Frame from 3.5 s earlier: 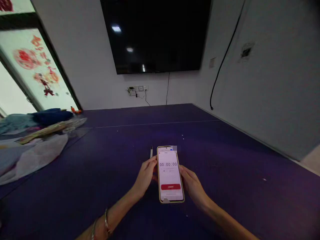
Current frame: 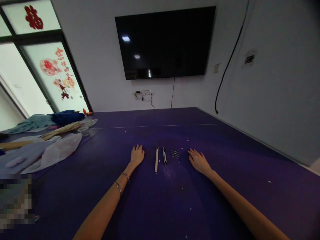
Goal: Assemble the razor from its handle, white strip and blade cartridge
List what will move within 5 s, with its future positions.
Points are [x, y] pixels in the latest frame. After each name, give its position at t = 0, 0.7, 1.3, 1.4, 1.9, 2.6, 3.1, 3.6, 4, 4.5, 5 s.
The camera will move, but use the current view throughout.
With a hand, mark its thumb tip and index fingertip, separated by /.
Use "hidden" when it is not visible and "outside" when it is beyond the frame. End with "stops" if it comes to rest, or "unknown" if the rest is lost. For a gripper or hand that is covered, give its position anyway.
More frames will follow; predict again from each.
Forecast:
left hand: [142, 150]/[143, 146] [143, 152]/[143, 147] [158, 157]/[153, 159] [159, 159]/[154, 160] [164, 155]/[159, 157] [165, 158]/[162, 159] stops
right hand: [190, 157]/[188, 151] [191, 158]/[188, 153] [191, 158]/[188, 153] [191, 158]/[188, 153] [190, 158]/[188, 153] [190, 158]/[188, 153] [190, 158]/[187, 153] [190, 157]/[187, 153] [188, 153]/[187, 153] [176, 152]/[175, 154] [177, 153]/[176, 154]

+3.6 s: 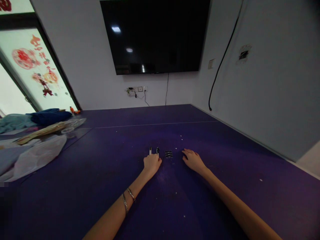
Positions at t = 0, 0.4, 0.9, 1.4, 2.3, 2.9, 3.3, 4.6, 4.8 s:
black blade cartridge: [169, 152] [169, 152] [169, 152] [170, 152] [169, 152] hidden hidden [168, 144] [170, 144]
left hand: [159, 158]/[157, 159] [159, 159]/[157, 160] [160, 159]/[157, 161] [160, 159]/[157, 161] [161, 156]/[158, 160] [161, 150]/[160, 156] [162, 149]/[160, 156] [166, 155]/[163, 151] [164, 156]/[164, 149]
right hand: [184, 156]/[182, 152] [183, 152]/[182, 152] [171, 152]/[169, 153] [172, 152]/[170, 153] [170, 151]/[169, 153] [169, 152]/[169, 154] [170, 153]/[170, 155] [169, 146]/[170, 145] [171, 143]/[171, 143]

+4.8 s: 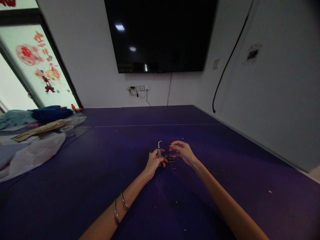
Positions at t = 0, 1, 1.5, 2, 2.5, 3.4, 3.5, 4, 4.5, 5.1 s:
black and silver razor handle: [159, 154] [157, 159] [155, 157] [162, 161] stops
black blade cartridge: [171, 147] [165, 153] [160, 152] [163, 150] [163, 154] stops
left hand: [164, 159]/[164, 152] [166, 156]/[165, 159] [164, 155]/[162, 158] [166, 160]/[167, 159] [167, 161]/[168, 164] stops
right hand: [172, 146]/[172, 146] [166, 154]/[163, 152] [162, 152]/[160, 153] [164, 148]/[163, 150] [163, 152]/[162, 153] stops

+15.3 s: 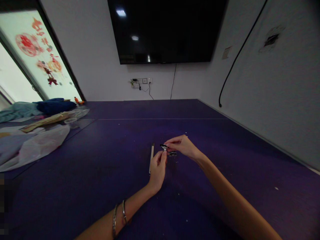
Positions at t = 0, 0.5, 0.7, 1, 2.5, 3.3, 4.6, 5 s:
black and silver razor handle: [165, 151] [164, 149] [163, 149] [163, 148] [179, 160] [177, 162] [182, 157] [186, 152]
black blade cartridge: [164, 145] [163, 144] [163, 143] [163, 142] [170, 144] [171, 146] [171, 144] [173, 150]
left hand: [167, 151]/[169, 156] [165, 151]/[168, 154] [165, 150]/[167, 154] [164, 149]/[166, 153] [179, 154]/[173, 146] [169, 144]/[171, 145] [168, 144]/[171, 143] [173, 150]/[174, 151]
right hand: [166, 145]/[164, 145] [166, 145]/[163, 144] [165, 144]/[163, 143] [166, 143]/[164, 142] [174, 143]/[172, 139] [175, 149]/[170, 153] [180, 152]/[178, 160] [178, 151]/[178, 150]

